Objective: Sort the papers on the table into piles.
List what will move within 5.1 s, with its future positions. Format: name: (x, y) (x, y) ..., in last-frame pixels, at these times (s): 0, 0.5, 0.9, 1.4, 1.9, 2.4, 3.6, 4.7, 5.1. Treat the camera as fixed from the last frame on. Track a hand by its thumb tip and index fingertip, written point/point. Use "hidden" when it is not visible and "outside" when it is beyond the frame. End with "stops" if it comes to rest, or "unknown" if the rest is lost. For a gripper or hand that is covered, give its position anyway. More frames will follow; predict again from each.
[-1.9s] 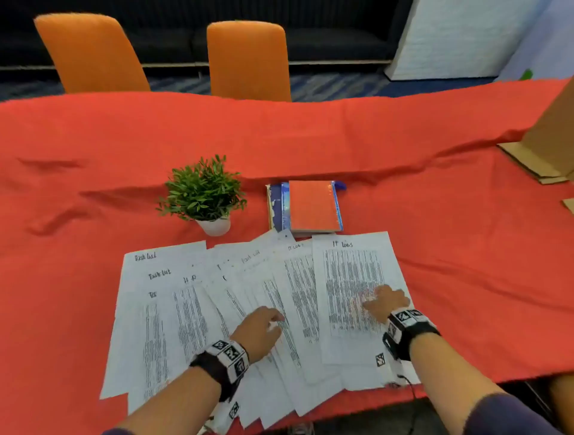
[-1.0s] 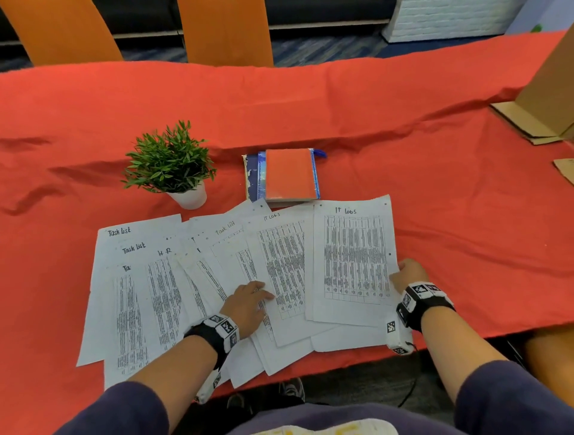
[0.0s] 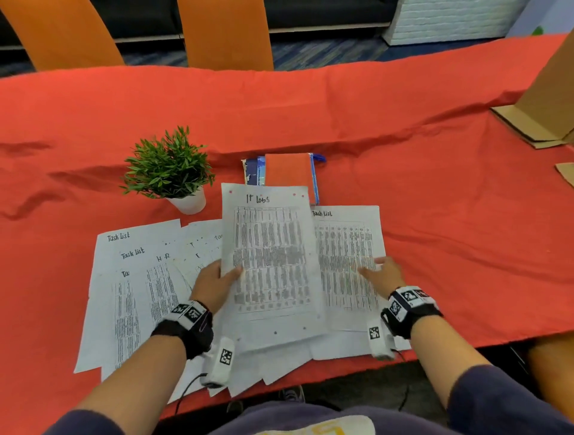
IT Logs sheet with red dots: (272, 265) (258, 264) (273, 253) (279, 237) (228, 283) (212, 289) (210, 259) hidden hidden
Task List sheet: (350, 265) (363, 263) (361, 256) (349, 219) hidden hidden hidden hidden hidden
IT Logs paper bundle: hidden hidden hidden hidden (296, 269) (314, 272) (304, 230) (176, 297) (177, 295)
IT sheet: hidden hidden hidden hidden hidden hidden hidden (286, 292) (274, 284)
left hand: (242, 263)/(242, 267) (224, 264)/(221, 265) (239, 254)/(239, 249) (248, 243)/(250, 240) (196, 281)/(193, 279) (176, 291)/(169, 283) (192, 267)/(187, 248) (123, 310)/(122, 295) (125, 312)/(124, 296)
right hand: (356, 269)/(372, 263) (400, 270)/(397, 266) (395, 263)/(390, 257) (346, 249)/(336, 249) (316, 279)/(335, 263) (348, 273)/(357, 274) (325, 263)/(323, 246) (316, 294)/(325, 280) (308, 280)/(304, 276)

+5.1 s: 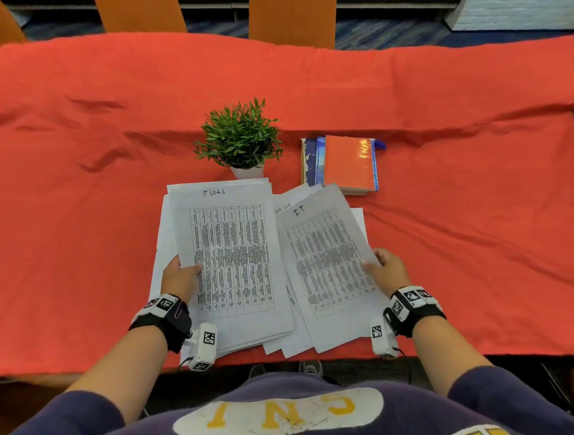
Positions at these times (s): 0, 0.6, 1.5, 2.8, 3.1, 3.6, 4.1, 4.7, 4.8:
IT sheet: (330, 262) (322, 286) (330, 270) (244, 252) (229, 256) (225, 254) (231, 235) hidden hidden
paper stack with faint Task List heading: (287, 204) (287, 204) (287, 204) (287, 204) (310, 253) (332, 247) (303, 206) (260, 224) (265, 205)
left hand: (197, 267)/(195, 253) (193, 273)/(190, 259) (193, 268)/(193, 255) (208, 259)/(210, 245) (192, 266)/(192, 253) (189, 263)/(191, 250) (213, 247)/(209, 230) (233, 231)/(229, 214) (231, 224)/(228, 210)
right hand: (365, 263)/(362, 259) (359, 276)/(360, 271) (373, 262)/(369, 252) (335, 253)/(346, 244) (342, 267)/(362, 253) (375, 246)/(373, 238) (341, 231)/(337, 228) (310, 253)/(309, 233) (312, 247)/(309, 225)

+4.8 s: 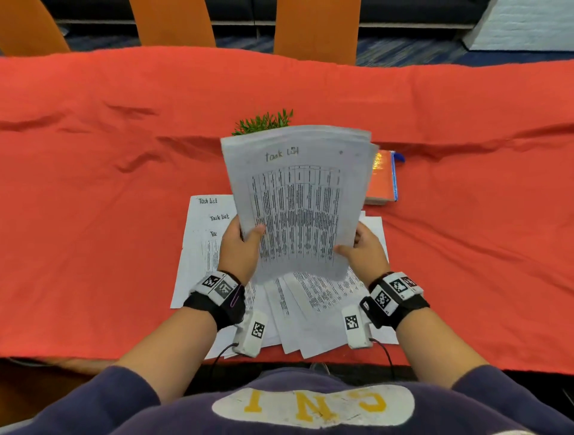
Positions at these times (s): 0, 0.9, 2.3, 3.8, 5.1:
paper stack with faint Task List heading: (298, 206) (306, 231) (231, 217) (131, 278) (131, 278)
sheet marked IT Logs and HR: hidden hidden (312, 259) (302, 251) (274, 257)
left hand: (261, 224)/(258, 211) (268, 221)/(266, 209) (196, 242)/(198, 232) (284, 250)/(276, 256) (249, 245)/(231, 252)
right hand: (336, 250)/(334, 229) (328, 233)/(329, 222) (246, 252)/(254, 247) (292, 269)/(298, 280) (340, 258)/(338, 245)

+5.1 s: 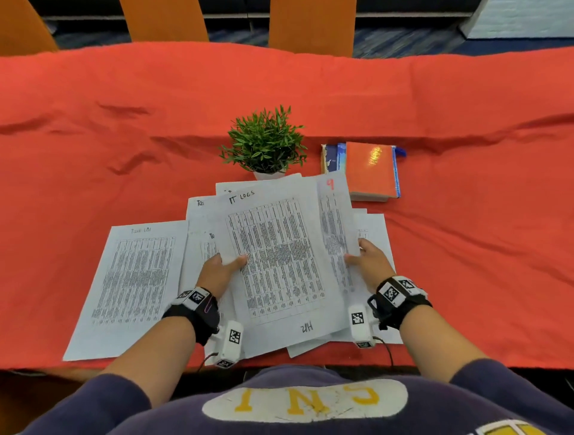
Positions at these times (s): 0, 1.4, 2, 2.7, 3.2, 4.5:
sheet marked IT Logs and HR: (276, 260) (245, 274) (245, 269) (227, 217) hidden hidden
Task List sheet: hidden (321, 265) (349, 263) (296, 221) (259, 246) (228, 255)
left hand: (250, 248)/(231, 256) (214, 269)/(209, 265) (215, 262)/(211, 255) (241, 237)/(239, 223) (223, 258)/(222, 250) (196, 270)/(192, 262)
right hand: (343, 258)/(341, 245) (352, 268)/(364, 266) (392, 271)/(390, 261) (323, 246)/(320, 240) (313, 257)/(326, 249) (378, 277)/(377, 261)

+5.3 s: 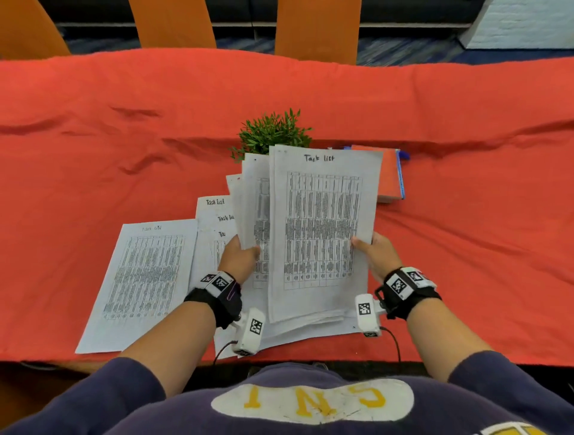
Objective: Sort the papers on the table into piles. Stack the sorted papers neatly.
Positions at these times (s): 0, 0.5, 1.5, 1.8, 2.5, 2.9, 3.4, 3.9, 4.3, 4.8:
Task List sheet: (321, 231) (336, 248) (391, 243) (385, 243) (392, 232) (408, 196) hidden hidden hidden hidden
paper stack with faint HR heading: hidden hidden (303, 259) (293, 265) (285, 227) (334, 227) (333, 246) (328, 205) (321, 224) (314, 229)
sheet with bold HR heading: hidden (255, 244) (255, 244) (246, 250) (267, 170) hidden hidden hidden hidden hidden
left hand: (259, 247)/(258, 235) (286, 258)/(286, 250) (277, 266)/(271, 272) (259, 282)/(254, 275) (221, 215)/(233, 210) (286, 236)/(268, 205) (291, 254)/(286, 248) (279, 230)/(276, 214) (282, 222)/(276, 211) (275, 210)/(271, 199)
right hand: (351, 240)/(347, 232) (366, 257)/(365, 249) (417, 259)/(418, 248) (409, 255)/(411, 245) (412, 246)/(414, 236) (389, 241)/(386, 231) (383, 246)/(377, 247) (354, 239)/(356, 226) (339, 235)/(344, 218) (337, 227)/(342, 209)

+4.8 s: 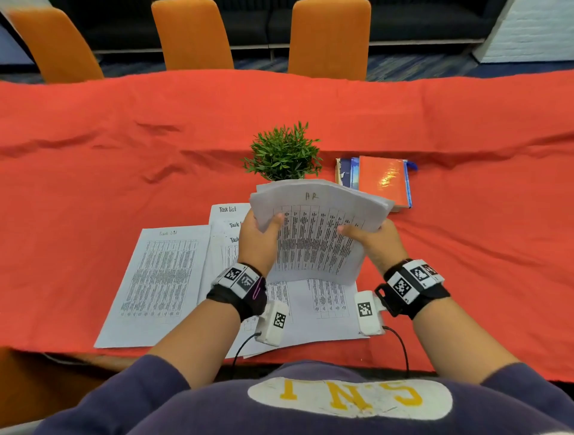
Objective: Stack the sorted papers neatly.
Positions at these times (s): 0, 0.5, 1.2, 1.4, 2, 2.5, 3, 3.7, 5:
paper stack with faint HR heading: (318, 233) (302, 184) (311, 258) (313, 254) (311, 258) (319, 251) (321, 210) (303, 234) (188, 254)
left hand: (280, 213)/(276, 203) (249, 191)/(246, 180) (259, 256)/(252, 242) (264, 248)/(259, 239) (260, 253)/(249, 239) (266, 239)/(266, 235) (278, 193)/(274, 190) (263, 222)/(255, 210) (140, 274)/(139, 267)
right hand: (339, 230)/(344, 214) (360, 234)/(361, 219) (366, 262)/(372, 246) (357, 258)/(363, 245) (355, 260)/(361, 248) (364, 255)/(376, 234) (337, 197)/(339, 196) (322, 241)/(324, 230) (218, 274)/(221, 273)

